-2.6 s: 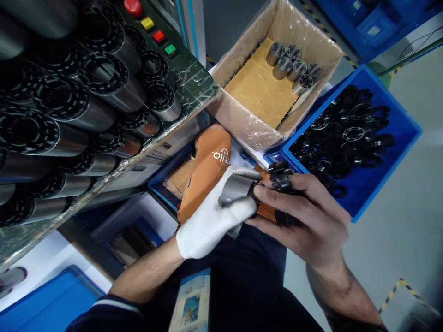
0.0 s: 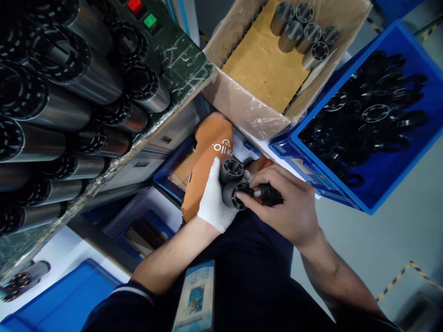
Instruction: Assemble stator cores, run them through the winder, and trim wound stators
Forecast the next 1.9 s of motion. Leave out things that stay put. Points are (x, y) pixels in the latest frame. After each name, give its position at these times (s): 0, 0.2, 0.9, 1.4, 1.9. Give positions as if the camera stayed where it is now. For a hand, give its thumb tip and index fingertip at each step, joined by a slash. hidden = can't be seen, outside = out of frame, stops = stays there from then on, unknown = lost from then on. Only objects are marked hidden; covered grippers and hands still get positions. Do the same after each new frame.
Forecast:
pair of steel stator cores: hidden (234, 188) (243, 200) (242, 196) (237, 186)
handful of black plastic end caps: (267, 194) (266, 194) (279, 197) (276, 204) (291, 186)
right hand: (240, 190)/(250, 192) (243, 191)/(256, 192) (250, 210)/(266, 174) (247, 209)/(261, 178) (300, 192)/(292, 181)

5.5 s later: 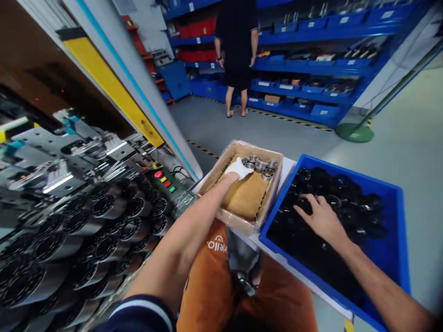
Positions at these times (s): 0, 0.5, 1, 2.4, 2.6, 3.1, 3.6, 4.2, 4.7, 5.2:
pair of steel stator cores: hidden hidden (217, 284) (189, 318) (195, 321) (193, 319) (182, 328) (182, 324) (184, 307) (193, 301)
handful of black plastic end caps: hidden (317, 200) (312, 256) outside (217, 326) outside outside outside outside outside
right hand: (296, 205)/(299, 197) (310, 204)/(312, 190) (295, 243)/(296, 225) outside/(206, 296) outside/(202, 292) outside/(205, 297) outside/(199, 308) outside/(195, 311) outside outside/(204, 304)

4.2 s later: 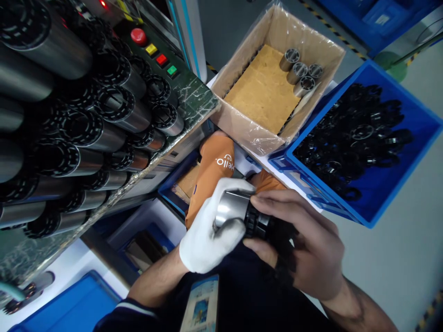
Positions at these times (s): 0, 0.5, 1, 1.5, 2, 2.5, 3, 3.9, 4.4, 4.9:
pair of steel stator cores: (232, 212) (229, 199) (238, 195) (239, 199) (239, 190) (234, 199) (247, 206) (246, 211) (246, 212) (239, 203)
handful of black plastic end caps: (276, 234) (276, 230) (275, 235) (271, 234) (272, 221) (269, 220) (292, 222) (268, 217) (272, 224) hidden
left hand: (244, 229)/(251, 191) (221, 170)/(238, 175) (215, 158)/(241, 162) (229, 164)/(248, 168) (217, 163)/(239, 163) (213, 167)/(240, 179) (240, 178)/(253, 189) (231, 192)/(252, 184) (240, 200)/(253, 188) (250, 195)/(245, 184)
right hand: (245, 235)/(250, 202) (249, 238)/(277, 220) (242, 231)/(252, 198) (239, 229)/(250, 205) (245, 219)/(265, 192) (247, 213)/(251, 198) (268, 217)/(282, 200) (265, 219)/(260, 194) (262, 225)/(272, 194) unknown

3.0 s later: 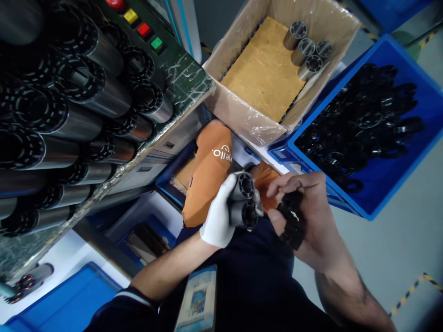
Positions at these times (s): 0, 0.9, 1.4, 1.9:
pair of steel stator cores: (243, 200) (242, 206) (242, 207) (233, 198)
handful of black plastic end caps: (291, 218) (266, 213) (270, 221) hidden
left hand: (236, 171)/(250, 182) (226, 185)/(249, 177) (235, 194)/(249, 181) (245, 189)/(241, 176)
right hand: (266, 212)/(282, 194) (262, 215)/(257, 188) (259, 221)/(270, 188) unknown

